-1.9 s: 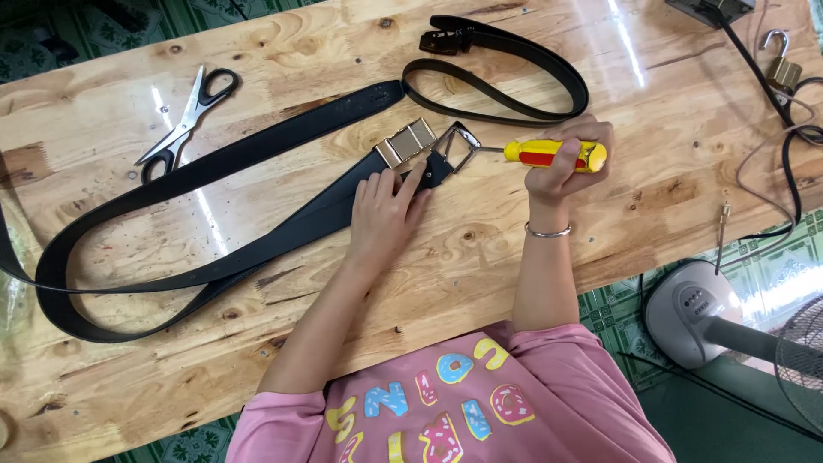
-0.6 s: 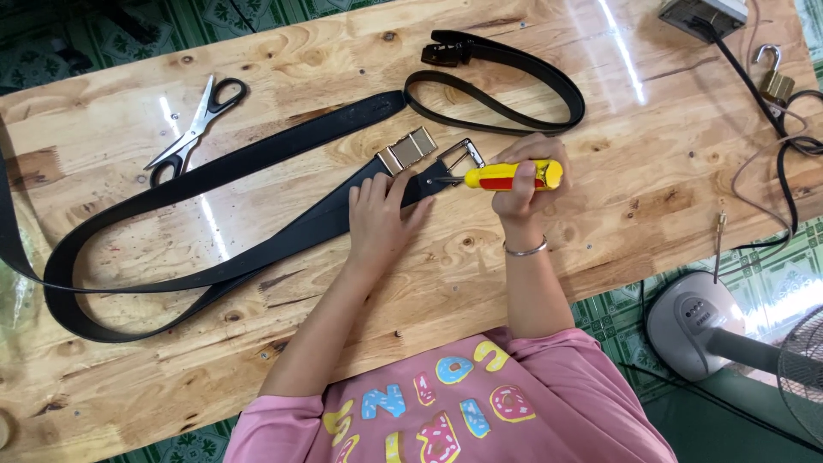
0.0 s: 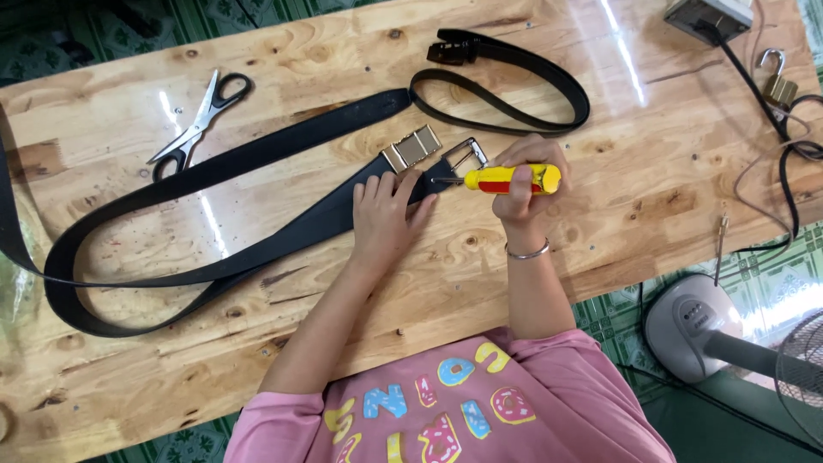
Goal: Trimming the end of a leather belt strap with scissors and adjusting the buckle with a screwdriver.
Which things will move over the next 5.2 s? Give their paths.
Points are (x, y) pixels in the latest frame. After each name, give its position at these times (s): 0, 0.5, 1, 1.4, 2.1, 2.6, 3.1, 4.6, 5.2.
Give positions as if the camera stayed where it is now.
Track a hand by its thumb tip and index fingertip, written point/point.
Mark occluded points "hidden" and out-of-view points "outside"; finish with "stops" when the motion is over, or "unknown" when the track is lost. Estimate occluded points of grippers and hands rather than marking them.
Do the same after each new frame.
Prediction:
yellow and red screwdriver: (499, 180) (463, 158) (466, 147) (466, 141) (470, 139) (466, 141) (473, 142) (466, 147) (441, 165)
right hand: (524, 169)/(512, 170) (441, 154)/(459, 121) (471, 158)/(457, 129) (464, 148)/(463, 111) (476, 154)/(475, 105) (443, 132)/(462, 123) (475, 139)/(465, 108) (471, 110)/(469, 108) (433, 136)/(417, 122)

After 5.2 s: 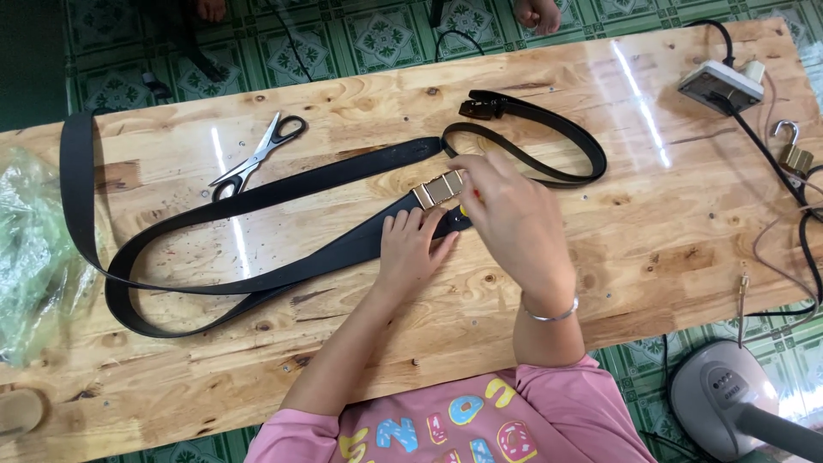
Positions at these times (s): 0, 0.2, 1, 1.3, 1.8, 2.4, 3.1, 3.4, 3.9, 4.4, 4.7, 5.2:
yellow and red screwdriver: (468, 206) (480, 206) (497, 203) (502, 207) (505, 202) (492, 190) (491, 189) (494, 190) (490, 198) (497, 195) (503, 195) (527, 210)
right hand: (463, 181)/(450, 169) (484, 181)/(472, 152) (510, 221)/(490, 164) (506, 216)/(499, 175) (501, 211)/(508, 163) (495, 196)/(486, 163) (501, 201)/(494, 156) (503, 207)/(493, 152) (489, 205)/(489, 151) (496, 207)/(496, 162) (500, 205)/(505, 163) (534, 216)/(530, 178)

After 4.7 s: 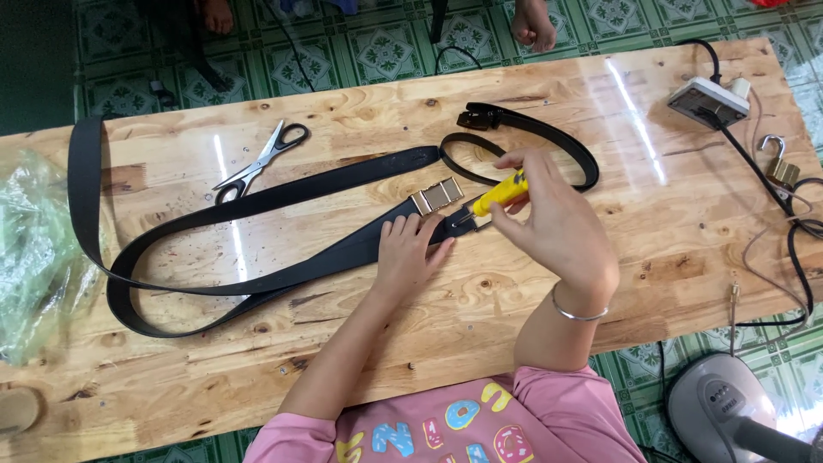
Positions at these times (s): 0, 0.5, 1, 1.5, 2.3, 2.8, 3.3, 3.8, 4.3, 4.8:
yellow and red screwdriver: (495, 197) (518, 212) (526, 221) (528, 219) (534, 230) (544, 229) (547, 232) (526, 239) (522, 243) (508, 251)
black leather belt with pin buckle: (262, 283) (260, 284) (261, 283) (261, 283) (261, 283) (261, 283) (261, 283) (261, 283) (261, 283) (241, 291)
left hand: (453, 238)/(441, 217) (453, 241)/(440, 218) (443, 239)/(441, 222) (426, 218)/(431, 198) (427, 213)/(426, 194) (426, 214)/(429, 188) (423, 211)/(427, 185) (424, 217)/(435, 206) (420, 229)/(427, 215) (267, 293)/(262, 280)
right hand: (493, 207)/(497, 167) (525, 217)/(521, 182) (535, 230)/(533, 188) (534, 230)/(529, 187) (535, 241)/(535, 198) (546, 241)/(546, 200) (547, 242)/(546, 201) (532, 253)/(529, 209) (533, 254)/(528, 211) (514, 265)/(511, 221)

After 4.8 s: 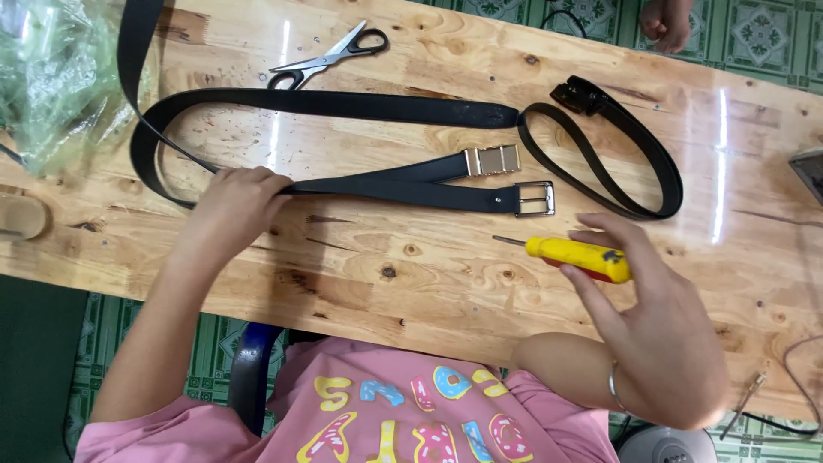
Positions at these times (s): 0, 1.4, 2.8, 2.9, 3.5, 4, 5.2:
yellow and red screwdriver: (566, 253) (583, 274) (536, 302) (544, 303) (664, 290) (679, 294) (679, 294)
black-handled scissors: (327, 59) (327, 59) (367, 42) (403, 26) (480, 112) (499, 195) (581, 260)
black leather belt with pin buckle: (264, 186) (326, 195) (398, 207) (398, 207) (398, 207) (398, 207) (402, 189)
left hand: (289, 198)/(288, 183) (395, 190)/(365, 214) (372, 63)/(359, 29) (392, 42)/(396, 26) (488, 100)/(491, 80) (514, 198)/(517, 178) (471, 180)/(482, 184)
right hand: (567, 271)/(584, 221) (575, 293)/(593, 251) (492, 304)/(498, 277) (503, 305)/(508, 279) (639, 307)/(616, 282) (497, 278)/(578, 196) (585, 304)/(534, 260)

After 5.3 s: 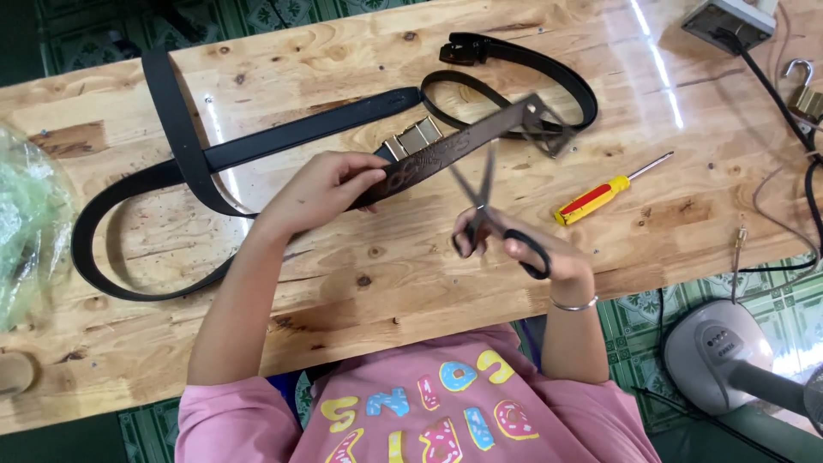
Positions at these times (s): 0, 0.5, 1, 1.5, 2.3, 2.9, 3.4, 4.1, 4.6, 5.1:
black-handled scissors: (481, 208) (438, 230) (454, 229) (454, 232) (428, 230) (417, 206) (410, 198) (475, 123) (305, 154) (220, 217)
black leather belt with pin buckle: (328, 206) (331, 207) (369, 183) (375, 189) (346, 197) (327, 185) (314, 169) (258, 177) (182, 131) (174, 140)
left hand: (375, 170)/(393, 168) (391, 166)/(410, 142) (423, 141)/(439, 106) (418, 159)/(451, 126) (366, 184)/(379, 162) (348, 153)/(369, 153) (326, 140)/(344, 133) (248, 183)/(254, 137) (157, 138)/(89, 99) (132, 157)/(58, 173)
right hand: (505, 246)/(455, 230) (462, 281)/(419, 250) (477, 274)/(432, 250) (473, 262)/(428, 254) (439, 271)/(417, 237) (449, 247)/(438, 179) (454, 253)/(441, 159) (457, 186)/(520, 101) (367, 222)/(318, 217) (354, 271)/(276, 309)

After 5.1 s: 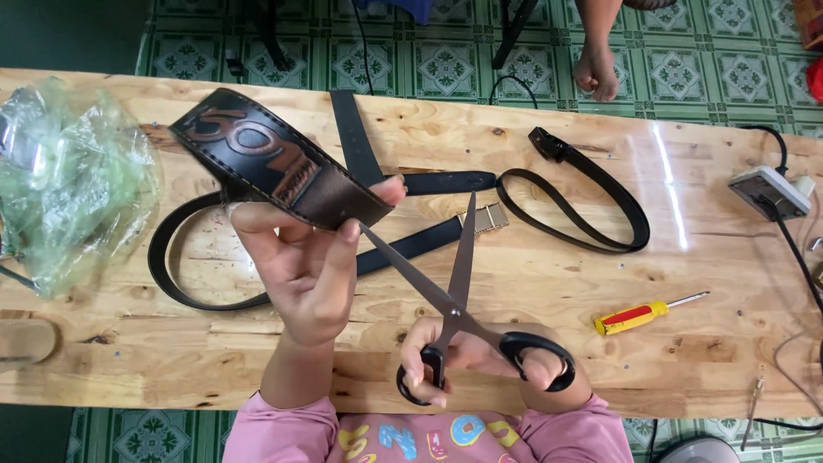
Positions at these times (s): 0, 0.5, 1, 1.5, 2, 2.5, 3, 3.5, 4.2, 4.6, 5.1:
black-handled scissors: (455, 314) (448, 333) (420, 331) (429, 322) (486, 283) (454, 300) (450, 302) (451, 333) (486, 340) (442, 347) (471, 343)
black leather belt with pin buckle: (360, 208) (352, 236) (337, 250) (364, 238) (405, 245) (403, 228) (374, 215) (373, 219) (333, 226) (345, 247) (349, 252)
left hand: (350, 226)/(302, 229) (352, 263)/(293, 237) (333, 269)/(329, 245) (335, 263)/(326, 222) (365, 282)/(334, 225) (354, 258)/(325, 216) (319, 251)/(258, 233) (315, 264)/(262, 254) (269, 254)/(207, 198) (294, 282)/(216, 254) (304, 286)/(219, 277)
right hand: (535, 381)/(414, 381) (521, 394)/(407, 397) (460, 410)/(383, 363) (444, 405)/(406, 336) (524, 285)/(522, 238) (453, 375)/(443, 298) (529, 306)/(451, 388) (488, 409)/(415, 403) (536, 412)/(468, 362) (499, 417)/(440, 379) (559, 397)/(469, 400)

